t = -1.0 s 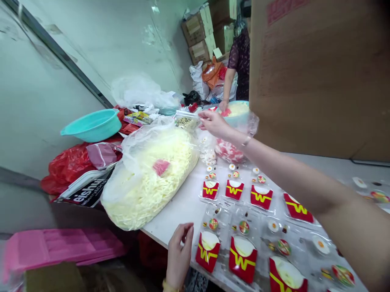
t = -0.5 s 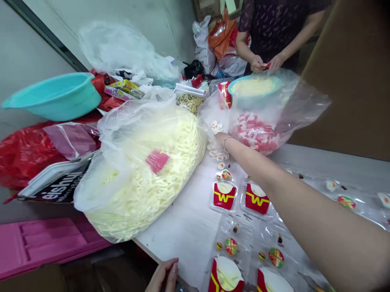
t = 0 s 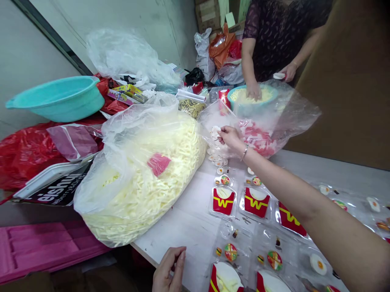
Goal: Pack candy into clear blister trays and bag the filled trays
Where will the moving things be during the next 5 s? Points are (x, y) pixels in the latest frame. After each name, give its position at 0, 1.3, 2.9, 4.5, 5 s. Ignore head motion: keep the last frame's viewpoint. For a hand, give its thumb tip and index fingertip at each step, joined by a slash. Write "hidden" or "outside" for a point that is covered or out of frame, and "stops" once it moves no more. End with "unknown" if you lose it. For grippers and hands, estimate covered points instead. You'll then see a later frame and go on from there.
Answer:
fried-egg gummy candies: (216, 132) outside outside hidden hidden
left hand: (187, 258)/(188, 251) (273, 241)/(278, 235) (229, 247)/(237, 238) unknown
right hand: (215, 130)/(218, 134) outside outside unknown

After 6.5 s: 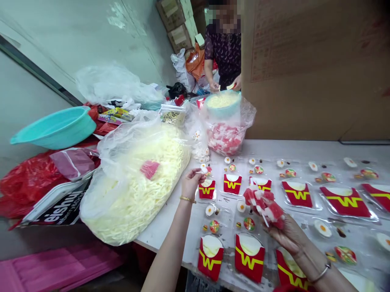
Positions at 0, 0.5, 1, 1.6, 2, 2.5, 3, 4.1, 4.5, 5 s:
handful of red-white popsicle candies: (263, 204) (269, 205) (263, 209) (281, 206) (282, 205) (287, 205) (304, 205) (349, 214) (358, 215) (368, 218)
red-white popsicle candy: (203, 169) (213, 166) (215, 163) stops
red-white popsicle candy: hidden hidden hidden hidden hidden (270, 171) (267, 159) hidden hidden (269, 156)
red-white popsicle candy: hidden hidden hidden hidden hidden hidden hidden (302, 152) (300, 161) (301, 160)
left hand: (203, 174)/(202, 171) (215, 170)/(215, 175) (256, 185)/(253, 185) (242, 162)/(243, 163) (250, 166)/(251, 164) (266, 162)/(265, 165) (269, 167)/(269, 169) (312, 154)/(310, 153) (304, 157)/(306, 150) (368, 191)/(354, 193)
right hand: (268, 209)/(265, 199) (276, 206)/(270, 197) (265, 202)/(259, 197) (285, 201)/(277, 193) (286, 200)/(279, 193) (290, 199)/(286, 200) (307, 199)/(304, 203) (355, 208)/(351, 205) (369, 207)/(354, 201) (377, 206)/(358, 200)

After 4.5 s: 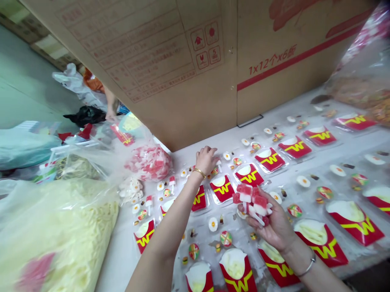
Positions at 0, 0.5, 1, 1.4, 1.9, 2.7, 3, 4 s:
handful of red-white popsicle candies: (253, 204) (257, 205) (278, 205) (284, 195) (299, 190) (321, 182) (318, 175) (343, 173)
red-white popsicle candy: hidden (236, 197) (238, 147) (239, 150) (239, 154) stops
red-white popsicle candy: hidden hidden hidden hidden (273, 179) (255, 131) (259, 139) (259, 139)
left hand: (218, 158)/(218, 151) (248, 184)/(245, 187) (241, 142)/(241, 146) (255, 154)/(252, 151) (284, 175)/(275, 166) (258, 130)/(258, 128) (303, 147)/(299, 145) (301, 120)/(294, 118)
right hand: (257, 191)/(248, 193) (259, 189)/(248, 192) (280, 190)/(272, 195) (288, 182)/(278, 185) (304, 177)/(292, 176) (330, 169)/(312, 169) (330, 161)/(308, 162) (365, 156)/(324, 152)

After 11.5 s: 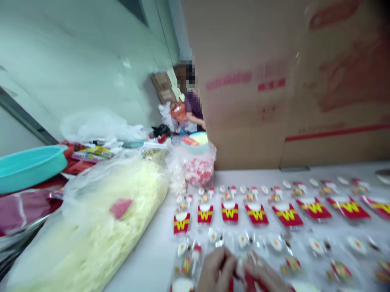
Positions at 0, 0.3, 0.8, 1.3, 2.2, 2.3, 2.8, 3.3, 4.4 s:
handful of red-white popsicle candies: (251, 277) outside outside (270, 288) outside outside (329, 291) outside hidden
left hand: (236, 259)/(238, 272) (226, 245)/(228, 252) (232, 258)/(236, 251) (232, 259)/(237, 250) (273, 244)/(273, 247) (272, 244)/(273, 245) (291, 267)/(292, 252) (318, 247)/(323, 247) outside
right hand: (242, 245)/(240, 245) (257, 262)/(254, 265) (266, 264)/(261, 250) (260, 267)/(258, 261) (289, 264)/(282, 259) (303, 262)/(295, 259) (323, 262)/(307, 258) (383, 288)/(356, 276) outside

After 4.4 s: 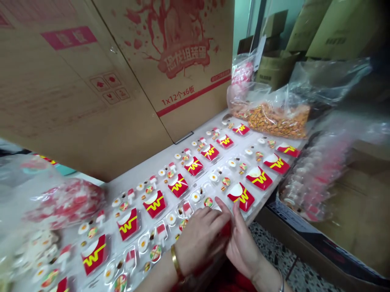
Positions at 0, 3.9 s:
right hand: (236, 203)/(216, 199) (55, 230)/(90, 205)

